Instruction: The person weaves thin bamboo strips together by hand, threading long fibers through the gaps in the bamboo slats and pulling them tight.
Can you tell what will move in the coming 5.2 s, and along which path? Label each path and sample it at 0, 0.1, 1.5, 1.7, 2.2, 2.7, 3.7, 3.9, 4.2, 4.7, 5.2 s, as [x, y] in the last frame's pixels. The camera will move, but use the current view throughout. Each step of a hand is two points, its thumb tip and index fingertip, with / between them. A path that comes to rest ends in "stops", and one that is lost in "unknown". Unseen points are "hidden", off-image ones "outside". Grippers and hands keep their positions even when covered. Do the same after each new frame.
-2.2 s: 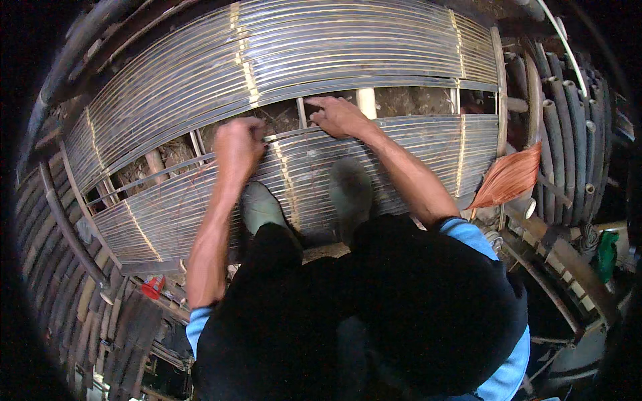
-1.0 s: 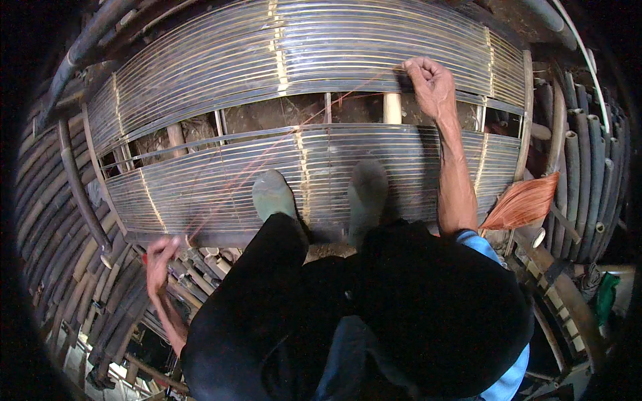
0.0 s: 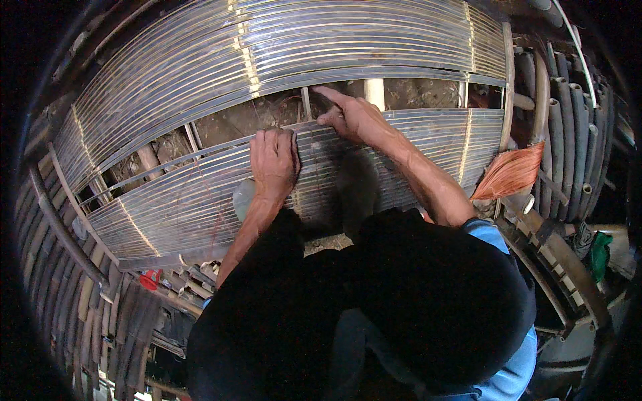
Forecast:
thin orange thread: [309, 145] [308, 146] [288, 178] [239, 224] [214, 246] stops
thin orange thread: [206, 190] [206, 190] [206, 190] [206, 190] [206, 190] [206, 190] [166, 254] [135, 301] [160, 222] [87, 231] [185, 167]
thin bamboo strip: [281, 128] [281, 128] [281, 128] [281, 128] [268, 133] stops
left hand: [294, 138]/[291, 133] [291, 138]/[288, 134] [228, 218]/[249, 244] [213, 232]/[229, 247] [168, 163]/[154, 155] [191, 177]/[176, 173] [153, 301]/[162, 305] [148, 303]/[156, 306] [150, 240]/[134, 236] [109, 226]/[113, 224] [206, 123]/[207, 128]
right hand: [324, 117]/[318, 98] [320, 117]/[313, 95] [288, 188]/[303, 171] [278, 183]/[287, 169] [221, 144]/[233, 142] [227, 149]/[237, 143] [220, 152]/[223, 143] [201, 171]/[189, 164] [197, 169]/[198, 162] [198, 168]/[198, 156] [215, 132]/[217, 123]

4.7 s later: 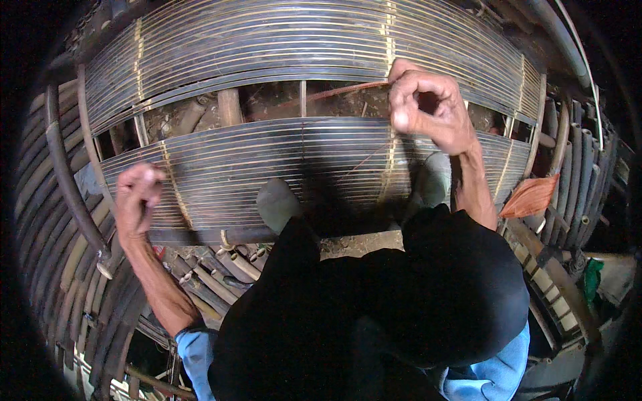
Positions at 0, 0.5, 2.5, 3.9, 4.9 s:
thin orange thread: [316, 96] [314, 119] [369, 121] [291, 134] [311, 142]
left hand: [155, 168]/[160, 168] [302, 91]/[296, 97] [309, 175]/[308, 173] [214, 270]/[225, 275] [169, 296]/[167, 298]
right hand: [381, 120]/[379, 109] [321, 101]/[318, 94] unknown

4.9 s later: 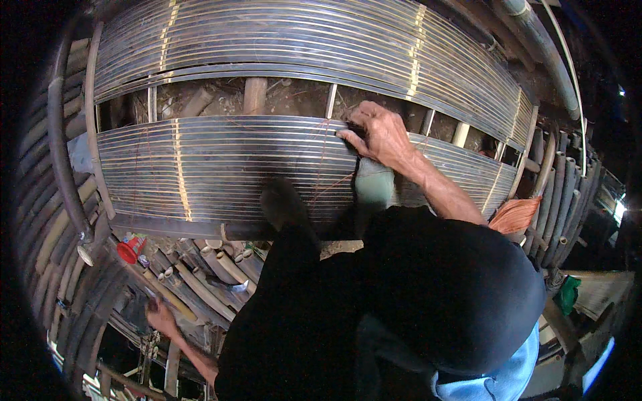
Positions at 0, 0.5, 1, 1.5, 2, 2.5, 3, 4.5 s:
thin orange thread: [323, 145] [329, 135] [270, 216] hidden hidden hidden hidden hidden
left hand: [153, 292]/[150, 294] [325, 151]/[326, 120] [221, 281]/[218, 304] [239, 311]/[238, 318] [159, 134]/[145, 121] [229, 179]/[224, 171] [157, 140]/[141, 137] [68, 162]/[68, 148]
right hand: [344, 129]/[351, 119] [335, 146]/[337, 146] [326, 189]/[317, 188] [297, 131]/[298, 124] [348, 50]/[358, 42] [234, 59]/[240, 48] [158, 130]/[169, 116] [180, 104]/[183, 95]

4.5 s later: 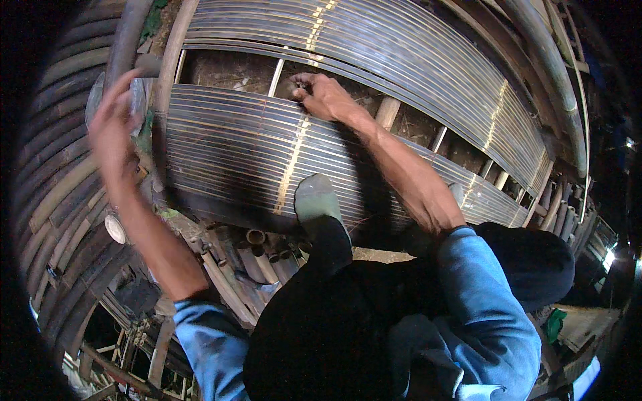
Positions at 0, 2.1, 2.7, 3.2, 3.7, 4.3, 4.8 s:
thin orange thread: [263, 112] [262, 90] [255, 144] [261, 82] [225, 115] [247, 127] [249, 119]
left hand: [116, 111]/[120, 93] [250, 133]/[243, 134] unknown
right hand: [285, 91]/[284, 83] [370, 44]/[350, 53] [358, 32]/[338, 31] [398, 2]/[382, 12] [299, 36]/[300, 38] [279, 105]/[283, 98] [285, 106]/[291, 108]

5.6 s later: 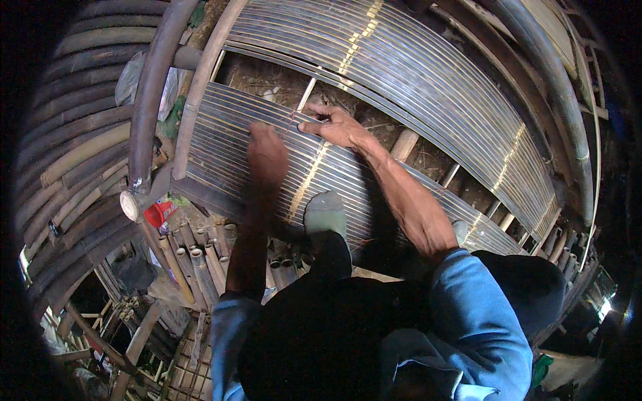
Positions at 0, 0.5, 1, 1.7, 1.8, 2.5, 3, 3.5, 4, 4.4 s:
thin orange thread: [291, 117] [290, 123] [286, 130] [278, 128] [286, 139] [287, 153] [262, 179] [294, 177] [284, 153] [296, 152]
left hand: [276, 125]/[272, 127] [284, 140]/[277, 137] [249, 161]/[251, 166] [174, 143]/[180, 153] [211, 133]/[196, 134] [343, 200]/[342, 184] [225, 292]/[240, 311] [266, 182]/[262, 158] [281, 197]/[278, 191] [335, 95]/[329, 88]
right hand: [303, 126]/[304, 109] [304, 130]/[302, 118] [343, 111]/[346, 107] [404, 133]/[399, 124] [400, 160]/[400, 145] [404, 235]/[407, 234] [295, 205]/[285, 191] [372, 291]/[383, 288] [407, 274]/[409, 269] [425, 147]/[432, 134]

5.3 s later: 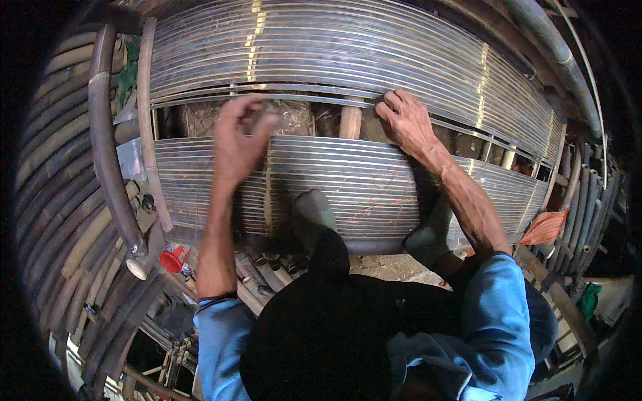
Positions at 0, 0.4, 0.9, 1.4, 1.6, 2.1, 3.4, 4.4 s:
thin orange thread: [243, 174] [243, 174] [243, 174] [243, 174] [243, 174] [243, 174] [243, 174] [215, 156]
thin bamboo strip: [478, 133] [471, 149] [474, 152] [479, 157] [477, 160] [481, 148] [471, 155] [471, 155]
left hand: [271, 119]/[262, 98] [203, 115]/[191, 107] [206, 128]/[196, 127] [200, 132]/[194, 136] [196, 129]/[192, 131] [269, 126]/[255, 102] [276, 113]/[274, 97] [203, 183]/[206, 188]
right hand: [385, 117]/[378, 108] [388, 129]/[376, 116] [378, 141]/[390, 133] [379, 149]/[394, 144] [371, 150]/[388, 145] [438, 124]/[446, 124] [397, 126]/[403, 117] [282, 127]/[294, 128]

